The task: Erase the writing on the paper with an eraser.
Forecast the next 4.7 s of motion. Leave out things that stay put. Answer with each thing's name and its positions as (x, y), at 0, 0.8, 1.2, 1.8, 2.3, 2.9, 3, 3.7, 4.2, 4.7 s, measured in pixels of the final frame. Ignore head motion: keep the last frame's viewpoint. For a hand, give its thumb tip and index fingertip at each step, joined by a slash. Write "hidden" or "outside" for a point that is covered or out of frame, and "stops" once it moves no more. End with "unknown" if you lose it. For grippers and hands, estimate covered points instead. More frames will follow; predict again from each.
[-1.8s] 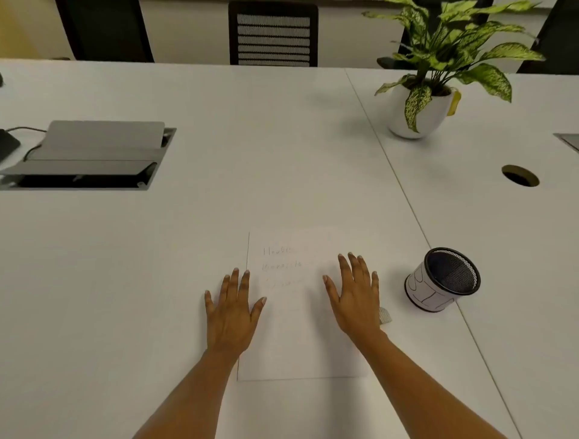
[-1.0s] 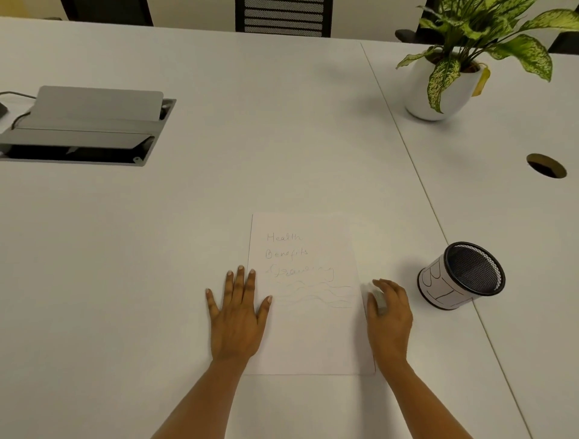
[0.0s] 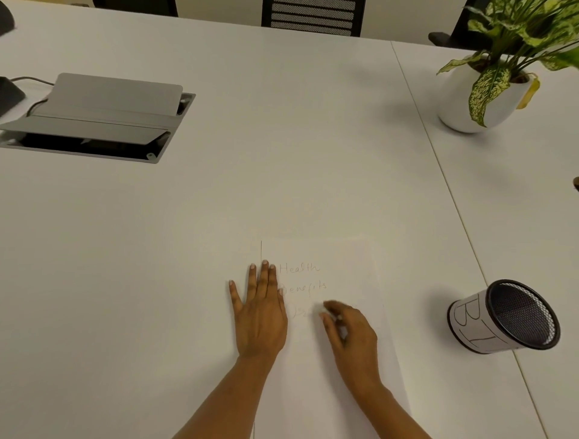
small white eraser: (326, 310) (280, 275) (279, 264) (281, 266) (288, 269) (320, 263) (324, 264) (287, 272) (302, 265) (295, 263)
right hand: (323, 310)/(324, 301) (282, 270)/(278, 265) (281, 261)/(279, 253) (281, 262)/(280, 252) (296, 261)/(293, 256) (318, 262)/(319, 261) (321, 262)/(321, 262) (287, 266)/(288, 261) (301, 262)/(301, 257) (292, 261)/(292, 256)

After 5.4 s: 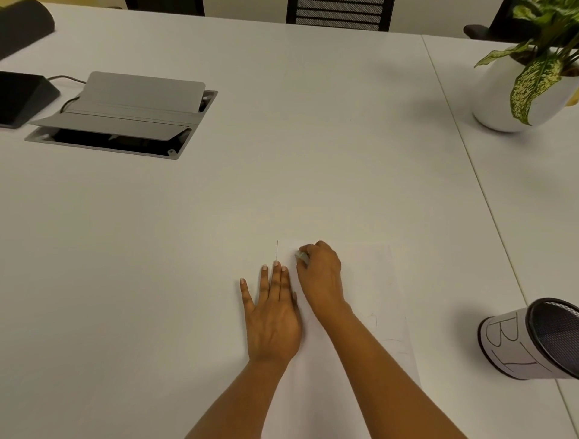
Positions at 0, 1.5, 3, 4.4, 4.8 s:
small white eraser: (302, 257) (333, 264) (313, 280) (295, 302) (300, 282)
left hand: (295, 298)/(278, 275) (290, 293)/(278, 274) (289, 295)/(278, 275) (311, 332)/(279, 263) (307, 328)/(280, 260)
right hand: (303, 253)/(302, 244) (332, 259)/(332, 256) (315, 277)/(315, 272) (297, 296)/(297, 287) (297, 276)/(298, 268)

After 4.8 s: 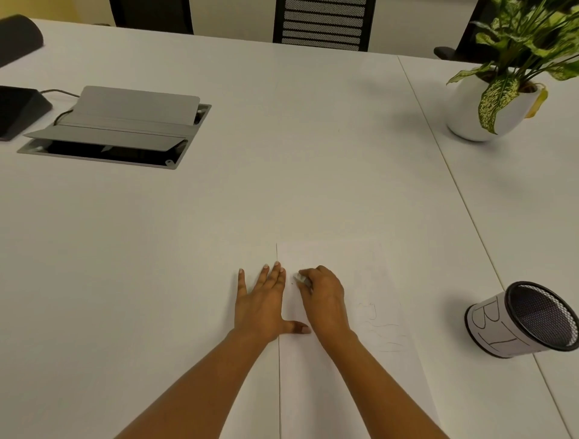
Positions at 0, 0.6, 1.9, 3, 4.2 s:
small white eraser: (302, 280) (302, 291) (302, 273) (307, 295) (337, 286)
left hand: (311, 322)/(282, 260) (309, 320)/(282, 259) (309, 320)/(282, 259) (286, 300)/(280, 283) (286, 295)/(277, 280)
right hand: (300, 273)/(300, 266) (302, 285)/(301, 281) (301, 268)/(301, 264) (304, 287)/(304, 285) (333, 281)/(333, 283)

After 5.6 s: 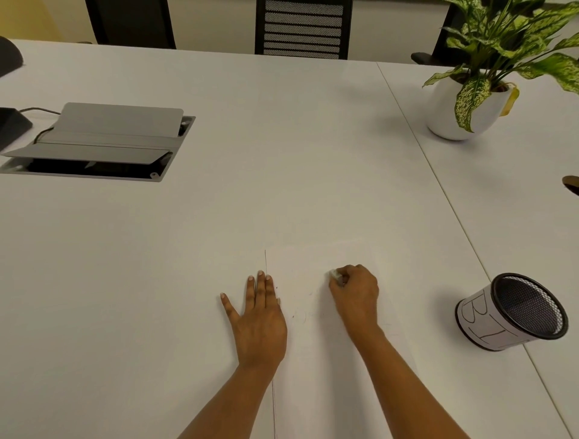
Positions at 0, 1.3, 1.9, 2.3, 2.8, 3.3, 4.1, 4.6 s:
small white eraser: (337, 276) (312, 292) (347, 280) (334, 291) (330, 275) (318, 276) (301, 325) (312, 307)
left hand: (273, 304)/(263, 286) (274, 298)/(264, 286) (274, 304)/(265, 291) (275, 306)/(266, 289) (271, 303)/(263, 278) (274, 298)/(263, 269) (273, 299)/(264, 270) (312, 351)/(284, 272)
right hand: (336, 273)/(336, 275) (313, 286)/(316, 289) (343, 275)/(344, 281) (332, 285)/(333, 291) (330, 271)/(330, 274) (312, 272)/(313, 274) (297, 320)/(296, 315) (314, 304)/(314, 291)

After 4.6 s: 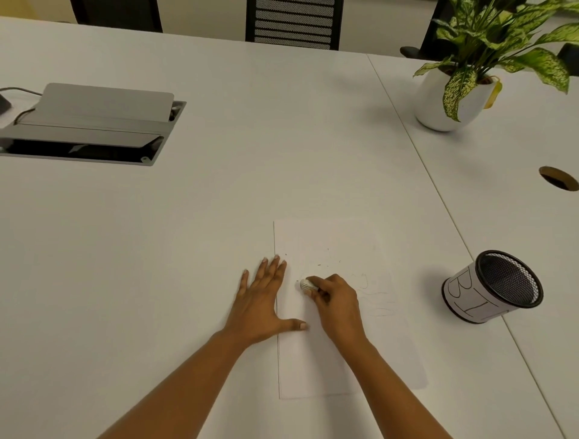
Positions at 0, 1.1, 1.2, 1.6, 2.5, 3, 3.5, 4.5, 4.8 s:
small white eraser: (308, 286) (296, 267) (296, 278) (313, 269) (322, 274) (325, 272) (351, 275) (355, 273) (305, 288)
right hand: (310, 283)/(309, 271) (300, 268)/(298, 268) (299, 277)/(296, 274) (315, 267)/(315, 266) (322, 270)/(322, 271) (328, 266)/(327, 269) (348, 271)/(349, 277) (353, 267)/(354, 275) (303, 283)/(305, 289)

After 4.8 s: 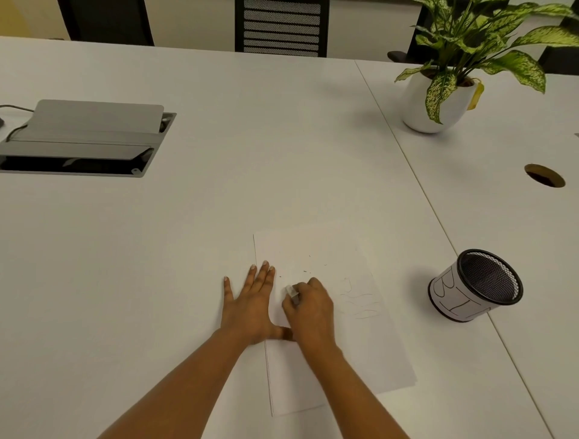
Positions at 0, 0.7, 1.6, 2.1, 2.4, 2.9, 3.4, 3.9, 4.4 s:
small white eraser: (292, 292) (307, 290) (352, 277) (356, 281) (342, 289) (334, 279) (334, 288) (332, 294) (322, 275)
white sheet of paper: (321, 310) (321, 311) (322, 310) (324, 308) (302, 312) stops
left hand: (303, 333)/(270, 262) (303, 333)/(269, 261) (305, 338)/(272, 260) (313, 332)/(271, 259) (344, 326)/(304, 259) (344, 329)/(307, 258) (350, 330)/(307, 257) (349, 332)/(307, 255) (348, 323)/(308, 256)
right hand: (290, 288)/(293, 293) (308, 283)/(310, 287) (349, 271)/(351, 283) (355, 274)/(356, 283) (339, 283)/(341, 286) (338, 274)/(332, 267) (336, 288)/(332, 281) (333, 286)/(331, 283) (325, 271)/(322, 267)

